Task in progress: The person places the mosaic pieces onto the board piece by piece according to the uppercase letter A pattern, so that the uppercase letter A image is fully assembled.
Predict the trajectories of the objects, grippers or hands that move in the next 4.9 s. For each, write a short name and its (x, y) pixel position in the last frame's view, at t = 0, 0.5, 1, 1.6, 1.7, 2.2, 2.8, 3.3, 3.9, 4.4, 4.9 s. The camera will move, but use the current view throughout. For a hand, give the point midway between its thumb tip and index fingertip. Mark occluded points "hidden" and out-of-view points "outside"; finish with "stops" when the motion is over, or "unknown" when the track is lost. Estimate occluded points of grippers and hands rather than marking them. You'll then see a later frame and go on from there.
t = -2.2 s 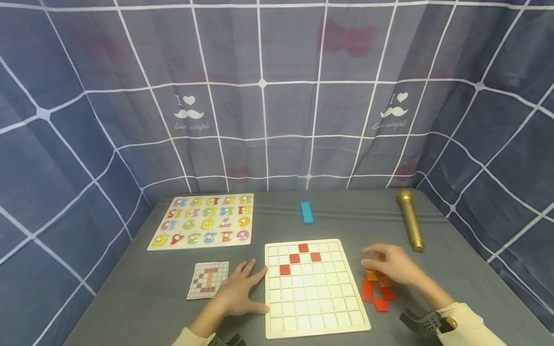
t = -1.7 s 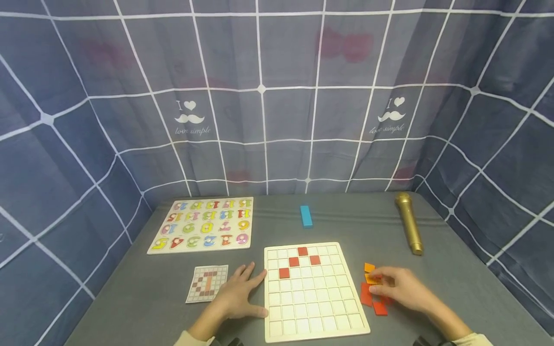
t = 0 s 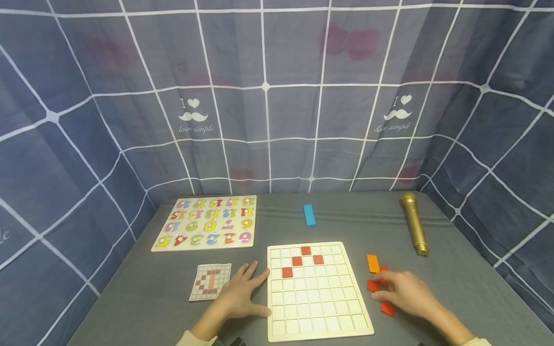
red square tile: (372, 286) (371, 284) (364, 277) (359, 278) (356, 277) (334, 277) (307, 278) (291, 283) stops
right hand: (371, 292) (370, 289) (365, 283) (360, 283) (357, 283) (337, 285) (309, 285) (293, 289) stops

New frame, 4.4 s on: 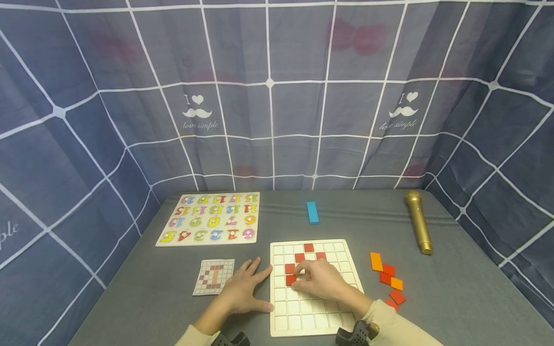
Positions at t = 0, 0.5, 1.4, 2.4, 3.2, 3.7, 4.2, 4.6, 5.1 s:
red square tile: (397, 297) (397, 297) (397, 297) hidden (397, 295) (397, 283) (394, 288) stops
orange square tile: (396, 284) (396, 284) (396, 284) hidden (394, 282) (395, 273) stops
right hand: (292, 286) (292, 286) (292, 284) (346, 289) (395, 298) (397, 286) (401, 280) (396, 287) (386, 311)

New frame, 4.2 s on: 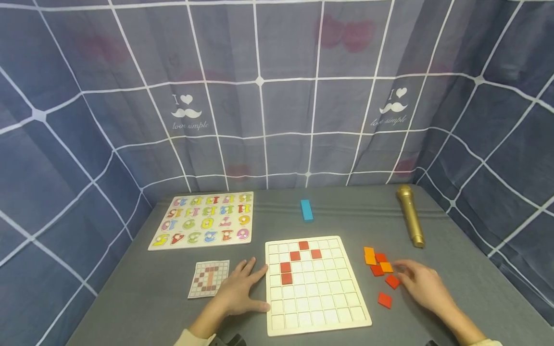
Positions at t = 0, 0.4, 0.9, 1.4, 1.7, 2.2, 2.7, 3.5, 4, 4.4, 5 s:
red square tile: (384, 300) (384, 300) (381, 300) (381, 305) (380, 303) (369, 295) (345, 287) (315, 281) (294, 289) (290, 293) (288, 291)
right hand: (395, 274) (390, 281) (381, 306) (385, 311) (384, 311) (373, 302) (348, 293) (317, 288) (295, 293) (291, 297) (289, 298)

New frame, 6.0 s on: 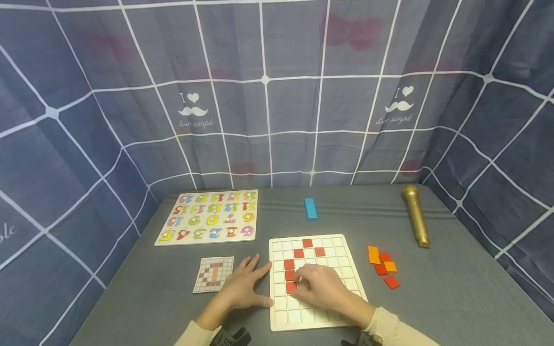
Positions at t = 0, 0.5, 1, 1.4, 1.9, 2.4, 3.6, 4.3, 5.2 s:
white grid mosaic board: (318, 281) (316, 269) stops
red square tile: (291, 287) (292, 274) stops
red square tile: (384, 257) (384, 257) (384, 257) (384, 257) (384, 257) (382, 255) (390, 254) (373, 246) (335, 251)
right hand: (292, 292) (292, 280) (294, 277) (353, 258) (386, 260) (382, 258) (392, 260) (374, 252) (336, 254)

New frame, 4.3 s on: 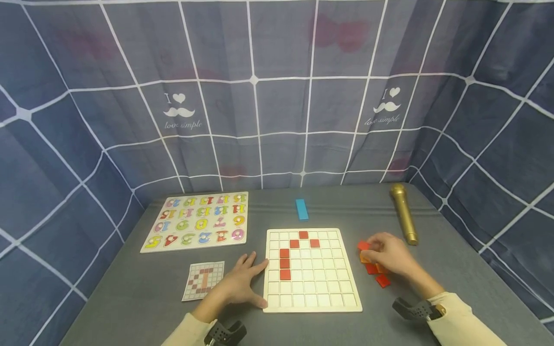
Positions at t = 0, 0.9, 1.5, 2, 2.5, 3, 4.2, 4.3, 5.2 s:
red square tile: (364, 246) (327, 252) stops
red square tile: (371, 269) hidden hidden hidden hidden hidden (371, 271) (371, 271) (331, 260)
right hand: (366, 251) (328, 255) (328, 255) (328, 255) (329, 255) (348, 245) (373, 277) (373, 277) (332, 266)

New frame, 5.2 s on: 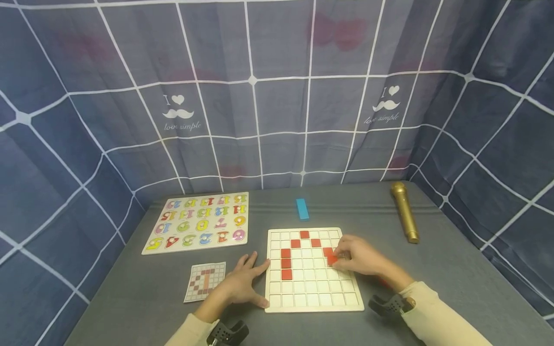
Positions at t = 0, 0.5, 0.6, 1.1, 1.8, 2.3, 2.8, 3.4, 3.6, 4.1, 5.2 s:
red square tile: (387, 283) (387, 283) (387, 283) (387, 283) (387, 283) (387, 283) (387, 283) (389, 284) (388, 284) (390, 287) (366, 276)
right hand: (334, 265) (330, 266) (331, 266) (331, 267) (331, 266) (331, 267) (364, 270) (391, 287) (391, 288) (392, 292) (368, 282)

